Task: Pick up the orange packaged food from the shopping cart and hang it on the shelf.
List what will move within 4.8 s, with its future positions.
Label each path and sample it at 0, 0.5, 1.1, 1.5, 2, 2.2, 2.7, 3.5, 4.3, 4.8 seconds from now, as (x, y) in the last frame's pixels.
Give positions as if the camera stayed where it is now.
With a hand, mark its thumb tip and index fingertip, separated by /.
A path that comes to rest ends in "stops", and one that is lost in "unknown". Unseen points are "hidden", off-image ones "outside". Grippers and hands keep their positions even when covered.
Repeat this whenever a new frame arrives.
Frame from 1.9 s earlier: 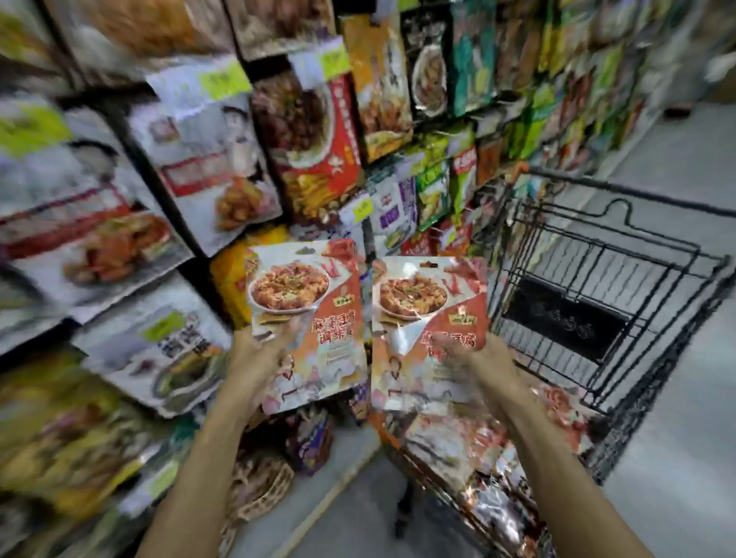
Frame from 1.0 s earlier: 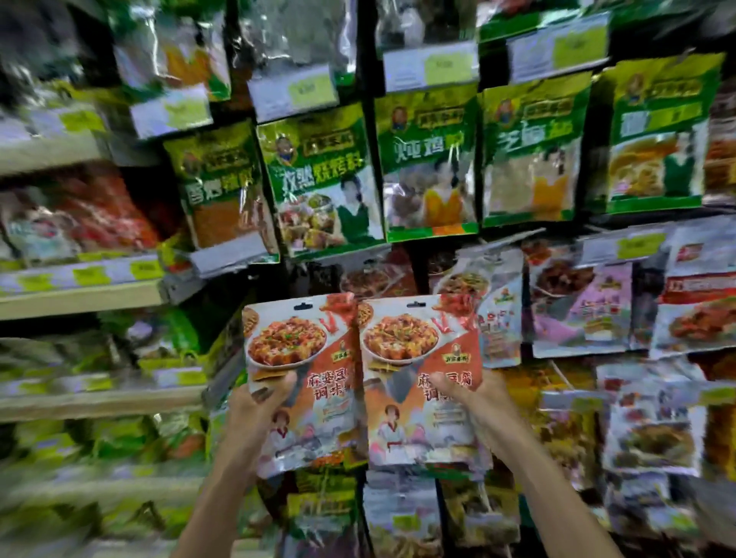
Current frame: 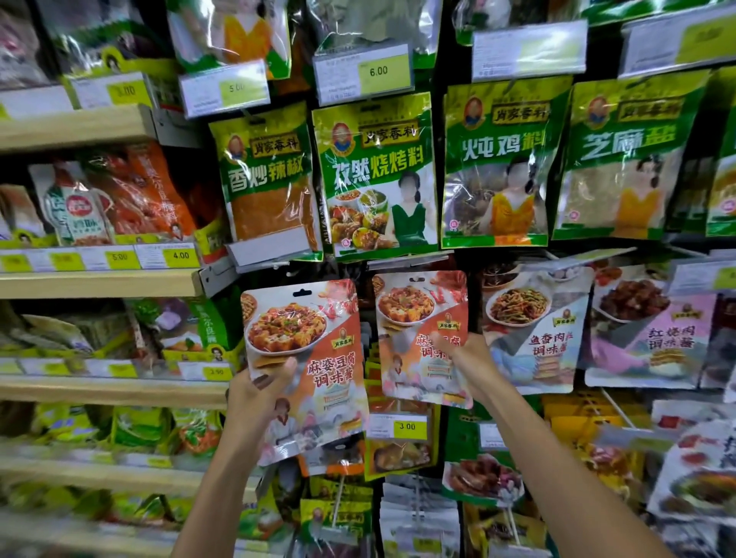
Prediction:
orange mapo tofu sauce packet: (423, 338) (421, 281) hidden hidden hidden hidden hidden hidden hidden hidden
orange mapo tofu sauce packet: (307, 368) (392, 372) (420, 341) (423, 345) (425, 346) (423, 340) (423, 327) (448, 330) stops
left hand: (295, 360)/(294, 363) (382, 369)/(382, 379) (291, 159)/(291, 148) (367, 47)/(355, 1) (377, 75)/(368, 42) (371, 81)/(365, 42) (372, 82)/(366, 41) (694, 427)/(680, 409) outside outside
right hand: (429, 331)/(432, 328) (426, 352)/(423, 344) (435, 320)/(436, 326) (438, 321)/(439, 327) (438, 321)/(438, 325) (438, 318)/(441, 323) (442, 313)/(452, 324) outside unknown

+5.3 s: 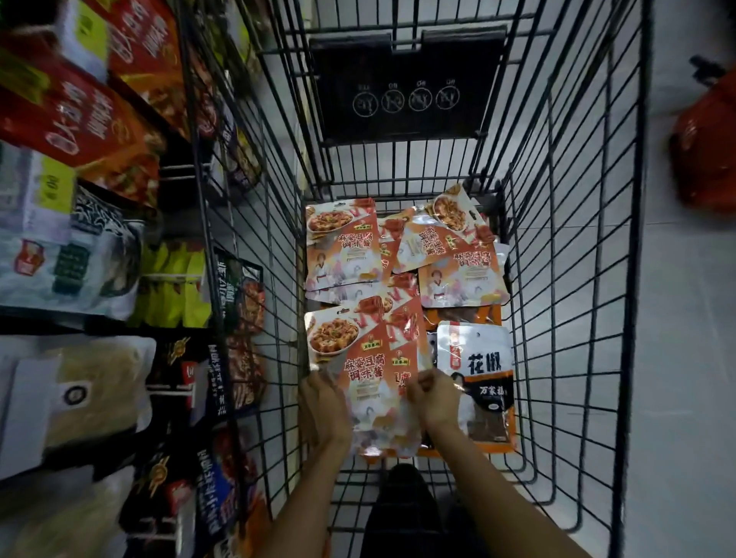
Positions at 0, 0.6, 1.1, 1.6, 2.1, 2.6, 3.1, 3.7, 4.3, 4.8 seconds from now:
orange mapo tofu sauce packet: (389, 366) (450, 376) (452, 377) (459, 386) (482, 374) outside hidden hidden hidden hidden
orange mapo tofu sauce packet: (357, 374) (370, 367) (374, 368) (389, 381) (366, 381) hidden hidden hidden hidden hidden
left hand: (329, 375)/(323, 380) (380, 380)/(336, 369) (378, 381)/(350, 376) (387, 379)/(359, 374) (362, 378)/(346, 380) unknown
right hand: (412, 383)/(411, 384) (462, 387)/(474, 396) (445, 388)/(455, 395) (444, 384)/(451, 393) (470, 374)/(480, 376) outside unknown

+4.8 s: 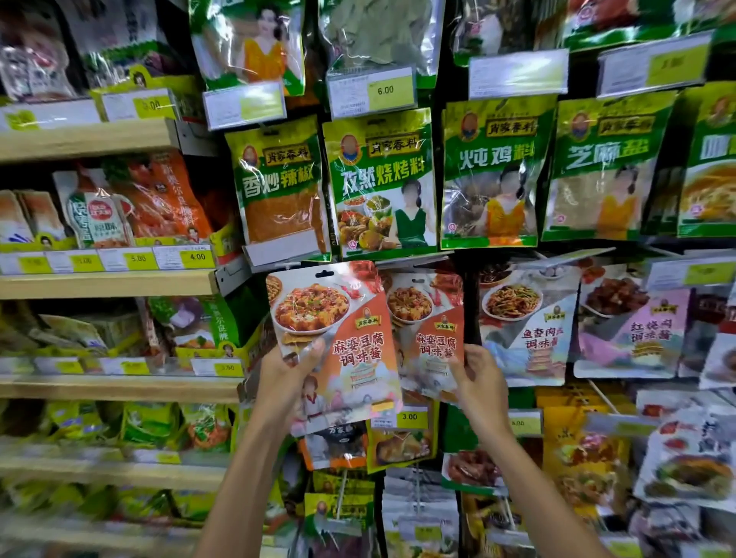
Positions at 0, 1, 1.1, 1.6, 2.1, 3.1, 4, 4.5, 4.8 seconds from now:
orange mapo tofu sauce packet: (335, 345) (418, 342) (419, 344) (424, 341) (423, 332) hidden hidden hidden hidden
left hand: (325, 340)/(324, 350) (306, 165)/(306, 158) (326, 126)/(321, 107) (375, 99)/(366, 66) (378, 101)/(370, 66) outside outside outside outside
right hand: (451, 354)/(456, 348) (433, 328)/(434, 334) (436, 330)/(437, 336) (437, 328)/(438, 335) (437, 323)/(442, 333) outside outside outside outside

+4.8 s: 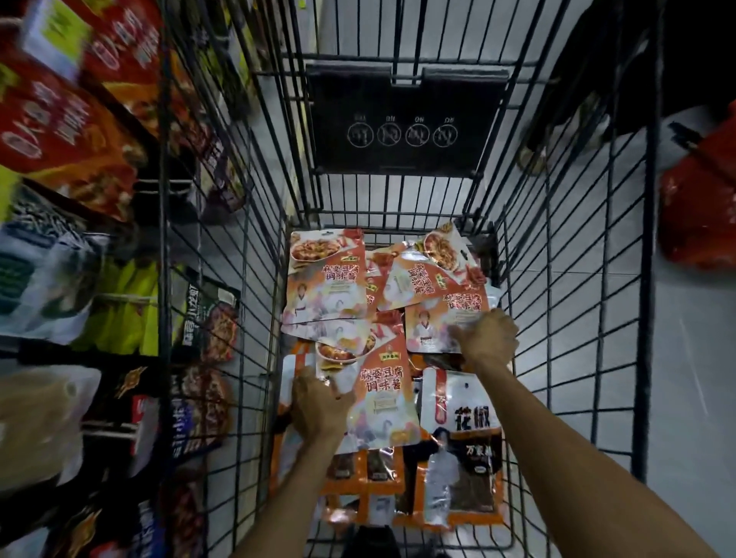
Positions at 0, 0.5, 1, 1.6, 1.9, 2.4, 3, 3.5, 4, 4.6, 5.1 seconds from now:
orange mapo tofu sauce packet: (446, 313) (432, 310) (432, 330) (443, 464) (445, 461) (491, 419) hidden hidden hidden hidden hidden
orange mapo tofu sauce packet: (368, 385) (363, 391) (360, 406) (332, 433) (342, 425) (229, 424) hidden hidden hidden hidden hidden
left hand: (361, 383)/(313, 373) (353, 378)/(334, 384) (353, 394)/(313, 385) (332, 431)/(309, 431) (341, 424)/(322, 422) (217, 438)/(185, 532) unknown
right hand: (448, 326)/(490, 319) (439, 311)/(457, 322) (434, 347)/(439, 345) (432, 454)/(453, 458) (445, 449)/(450, 442) (494, 411)/(499, 397) unknown

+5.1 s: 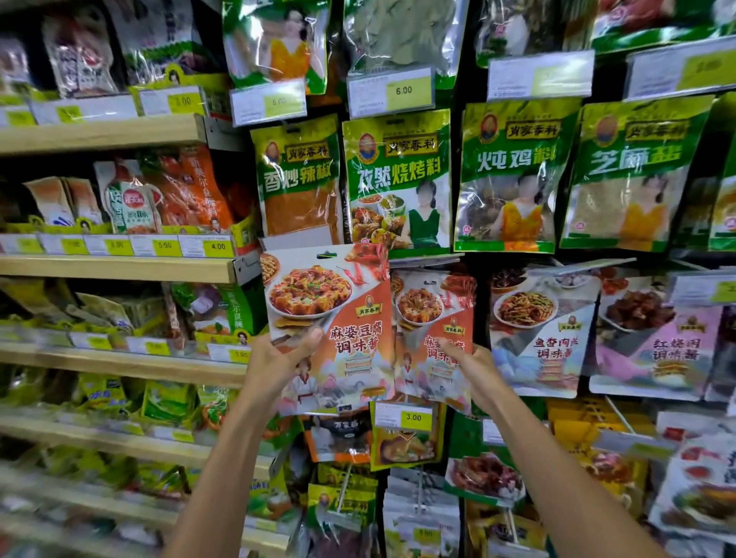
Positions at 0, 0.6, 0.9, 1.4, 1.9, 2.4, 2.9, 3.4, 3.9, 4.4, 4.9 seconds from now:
orange mapo tofu sauce packet: (329, 328) (419, 356) (430, 363) (428, 350) (432, 339) (433, 333) (432, 350) (432, 350) hidden hidden hidden
left hand: (322, 332)/(309, 367) (408, 359)/(401, 374) (337, 228)/(339, 239) (385, 97)/(378, 61) (391, 103)/(381, 66) (396, 103)/(387, 61) (483, 238)/(484, 217) outside outside outside outside
right hand: (435, 339)/(438, 341) (434, 351)/(435, 349) (444, 349)/(445, 351) (438, 329)/(441, 332) (442, 319)/(450, 328) (447, 320)/(455, 339) (514, 358)/(516, 342) outside unknown

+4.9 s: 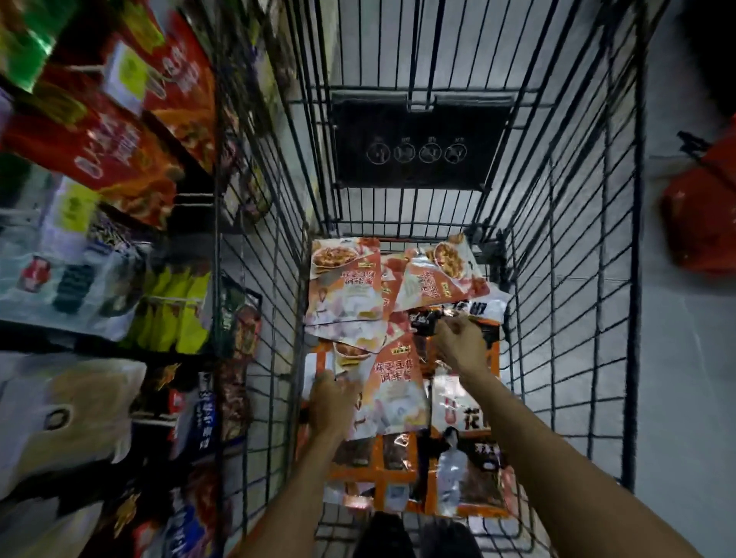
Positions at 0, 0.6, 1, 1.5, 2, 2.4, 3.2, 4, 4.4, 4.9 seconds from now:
orange mapo tofu sauce packet: (438, 274) (442, 273) (459, 341) (453, 400) (451, 394) (460, 416) hidden hidden hidden hidden
orange mapo tofu sauce packet: (382, 382) (381, 379) (360, 405) (351, 407) (352, 419) (329, 419) hidden hidden hidden hidden
left hand: (358, 377)/(342, 385) (380, 378)/(350, 376) (356, 413)/(328, 406) (357, 403)/(334, 412) (358, 411)/(349, 419) (335, 425)/(320, 455) unknown
right hand: (437, 324)/(434, 336) (427, 293)/(430, 296) (459, 368)/(460, 367) (450, 415)/(455, 423) (443, 406)/(445, 403) (463, 432)/(470, 422) unknown

